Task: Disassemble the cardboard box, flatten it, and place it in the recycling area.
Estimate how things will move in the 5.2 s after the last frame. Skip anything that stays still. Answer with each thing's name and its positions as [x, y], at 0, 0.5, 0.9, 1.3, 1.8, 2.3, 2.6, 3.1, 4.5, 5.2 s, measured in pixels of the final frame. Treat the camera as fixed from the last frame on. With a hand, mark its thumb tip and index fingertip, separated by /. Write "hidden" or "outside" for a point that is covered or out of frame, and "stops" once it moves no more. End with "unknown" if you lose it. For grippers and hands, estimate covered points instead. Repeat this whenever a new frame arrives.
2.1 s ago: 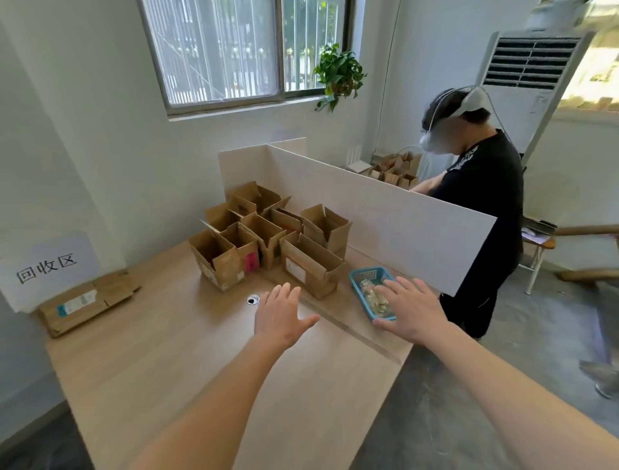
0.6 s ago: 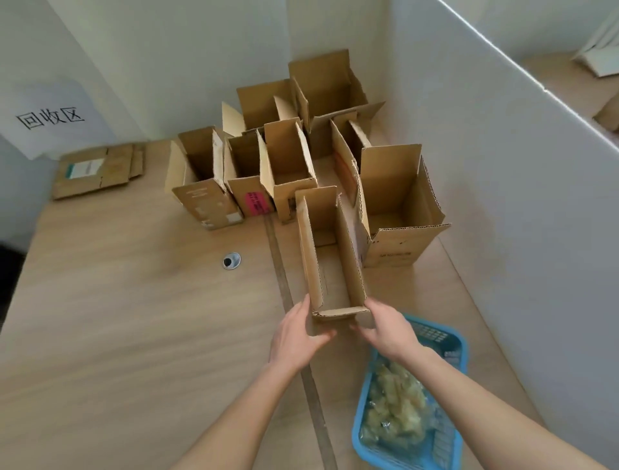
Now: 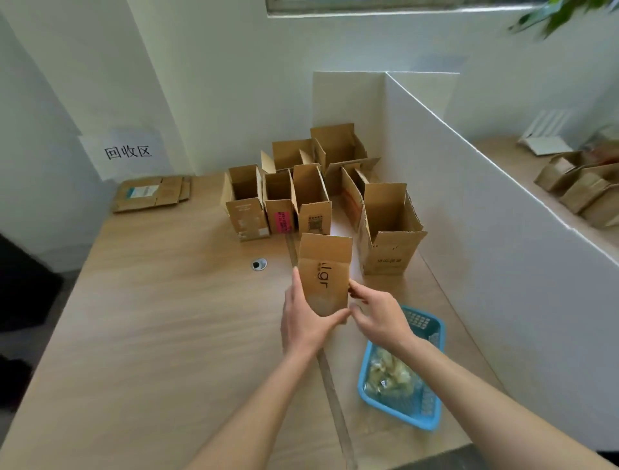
long cardboard box with white shipping label: [324, 274] [247, 292] [256, 308] [269, 331] [282, 347] [253, 326] [238, 320] [233, 342] [233, 347] [234, 348]
left hand: [351, 310]/[292, 266] [248, 335]/[189, 310] [173, 351]/[183, 326] [223, 367]/[166, 307] [248, 401]/[238, 327] [233, 357]/[220, 298] [262, 333]/[248, 285] [266, 334]/[250, 310] [268, 336]/[257, 307] [270, 337]/[258, 309]
right hand: [352, 304]/[344, 276] [288, 395]/[268, 331] [253, 373]/[243, 311] [266, 366]/[247, 309] [271, 355]/[254, 315] [286, 338]/[273, 289] [272, 329]/[270, 280] [287, 345]/[279, 311] [286, 348]/[290, 338] [287, 348]/[298, 347]

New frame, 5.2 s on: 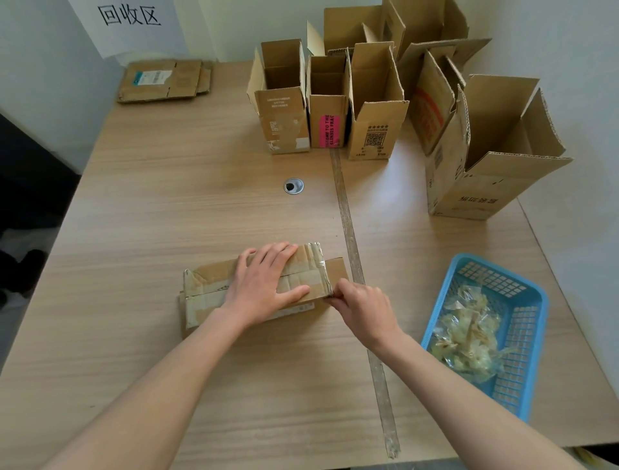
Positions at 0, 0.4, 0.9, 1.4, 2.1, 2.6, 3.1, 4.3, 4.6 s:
long cardboard box with white shipping label: [258, 288] [258, 288] [258, 288] [259, 288] [261, 292] [261, 291] [260, 292] [302, 284] [302, 284]
left hand: [306, 284]/[293, 244] [306, 285]/[294, 244] [307, 284]/[294, 245] [307, 285]/[293, 244] [313, 305]/[300, 255] [313, 311]/[301, 254] [314, 311]/[302, 254] [355, 311]/[344, 251] [354, 317]/[345, 247]
right hand: [328, 299]/[343, 301] [332, 299]/[340, 299] [336, 296]/[338, 299] [338, 291]/[340, 298] [350, 215]/[348, 219] [319, 283]/[327, 269] [348, 263]/[345, 250] [445, 270]/[436, 263] [379, 292]/[363, 258]

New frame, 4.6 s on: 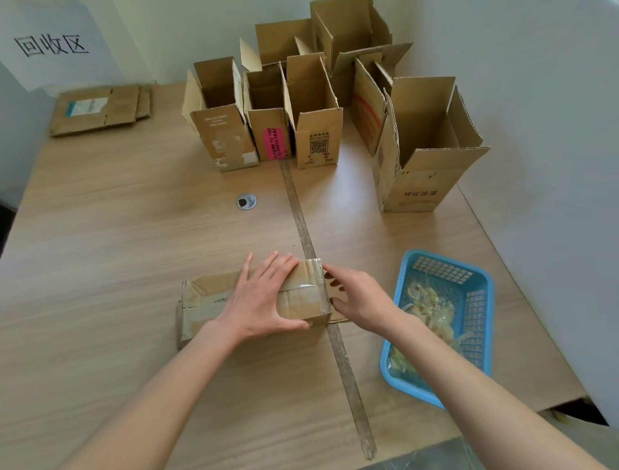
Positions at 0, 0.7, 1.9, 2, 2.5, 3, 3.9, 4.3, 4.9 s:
long cardboard box with white shipping label: [256, 300] [263, 293] [268, 299] [268, 297] [267, 307] [267, 305] [274, 279] [282, 265] [291, 290]
long strip of clear tape: hidden hidden hidden hidden [328, 298] [320, 286] [309, 271] [285, 283] [327, 270]
left hand: [311, 326]/[296, 256] [293, 317]/[292, 250] [301, 329]/[308, 264] [301, 326]/[309, 261] [294, 345]/[317, 282] [301, 347]/[313, 279] [276, 323]/[281, 262] [299, 304]/[256, 250] [261, 332]/[281, 268]
right hand: [334, 297]/[315, 265] [323, 280]/[320, 261] [326, 291]/[334, 288] [327, 287]/[334, 286] [334, 311]/[341, 313] [316, 271]/[317, 269] [319, 272]/[321, 278] [299, 291]/[301, 295] [309, 296]/[286, 286]

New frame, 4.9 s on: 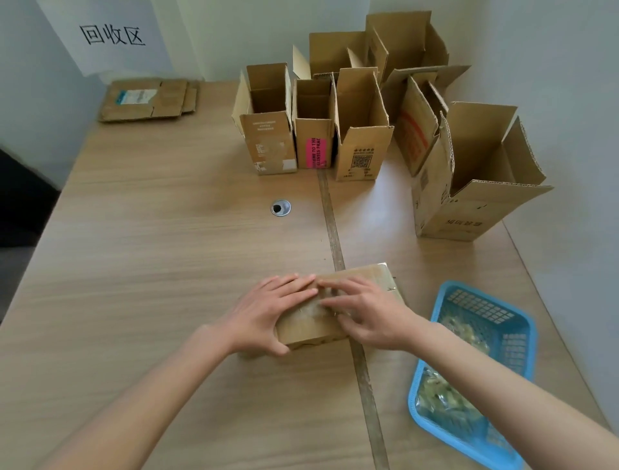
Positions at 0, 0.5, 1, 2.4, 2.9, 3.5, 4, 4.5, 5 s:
long cardboard box with white shipping label: [324, 308] [296, 300] [305, 307] [306, 308] [316, 303] [321, 303] [315, 299] [316, 280] [276, 292]
long strip of clear tape: [364, 293] [399, 286] hidden hidden hidden hidden hidden hidden hidden
small piece of clear tape: hidden hidden hidden [409, 262] [475, 345] hidden hidden hidden hidden
left hand: [289, 348]/[316, 284] [268, 334]/[289, 280] [364, 342]/[356, 273] [348, 350]/[354, 282] [364, 342]/[364, 277] [378, 315]/[364, 264] [287, 286]/[239, 241] [236, 247]/[247, 238] [226, 339]/[248, 315]
right hand: [343, 318]/[320, 304] [419, 278]/[423, 278] [379, 301]/[377, 291] [413, 268]/[406, 264] [481, 354]/[478, 351] [442, 305]/[432, 282] [359, 253]/[388, 251] [388, 283]/[386, 234] [344, 334]/[337, 306]

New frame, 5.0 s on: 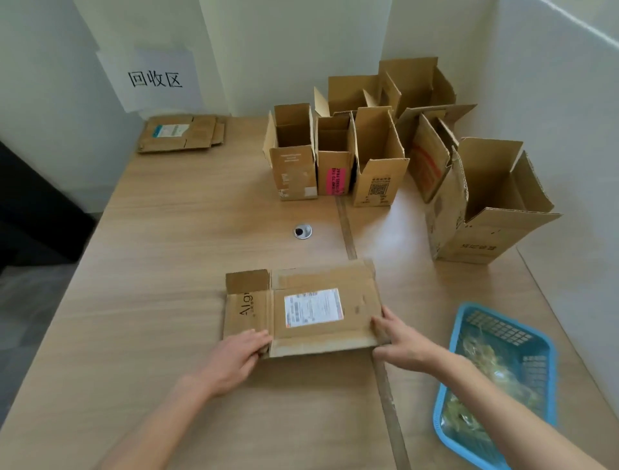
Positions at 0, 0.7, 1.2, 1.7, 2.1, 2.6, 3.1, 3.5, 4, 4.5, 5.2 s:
long cardboard box with white shipping label: [303, 310] [306, 325] [301, 335] [233, 305] [1, 258] outside [50, 148] [141, 134] [195, 149] [196, 153] [201, 138]
left hand: [255, 355]/[276, 332] [300, 326]/[291, 295] [294, 336]/[253, 309] [193, 337]/[158, 302] outside outside outside [85, 119]/[86, 97] [165, 123]/[158, 122] [176, 133]/[178, 123] [163, 114]/[169, 105]
right hand: [369, 352]/[361, 325] [319, 325]/[322, 295] [334, 335]/[351, 308] [253, 302]/[264, 261] outside outside [18, 128]/[49, 98] [129, 114]/[151, 93] [197, 124]/[218, 118] [198, 123]/[216, 115] [191, 115]/[211, 112]

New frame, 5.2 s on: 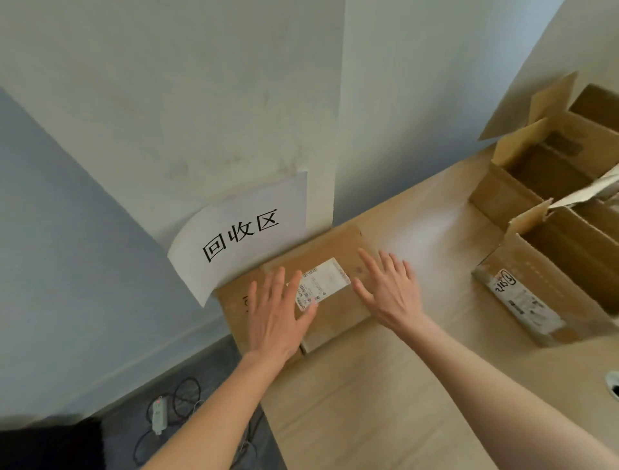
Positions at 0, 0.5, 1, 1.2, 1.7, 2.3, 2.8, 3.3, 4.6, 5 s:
left hand: [314, 298]/[295, 269] outside unknown
right hand: [354, 277]/[364, 252] outside unknown

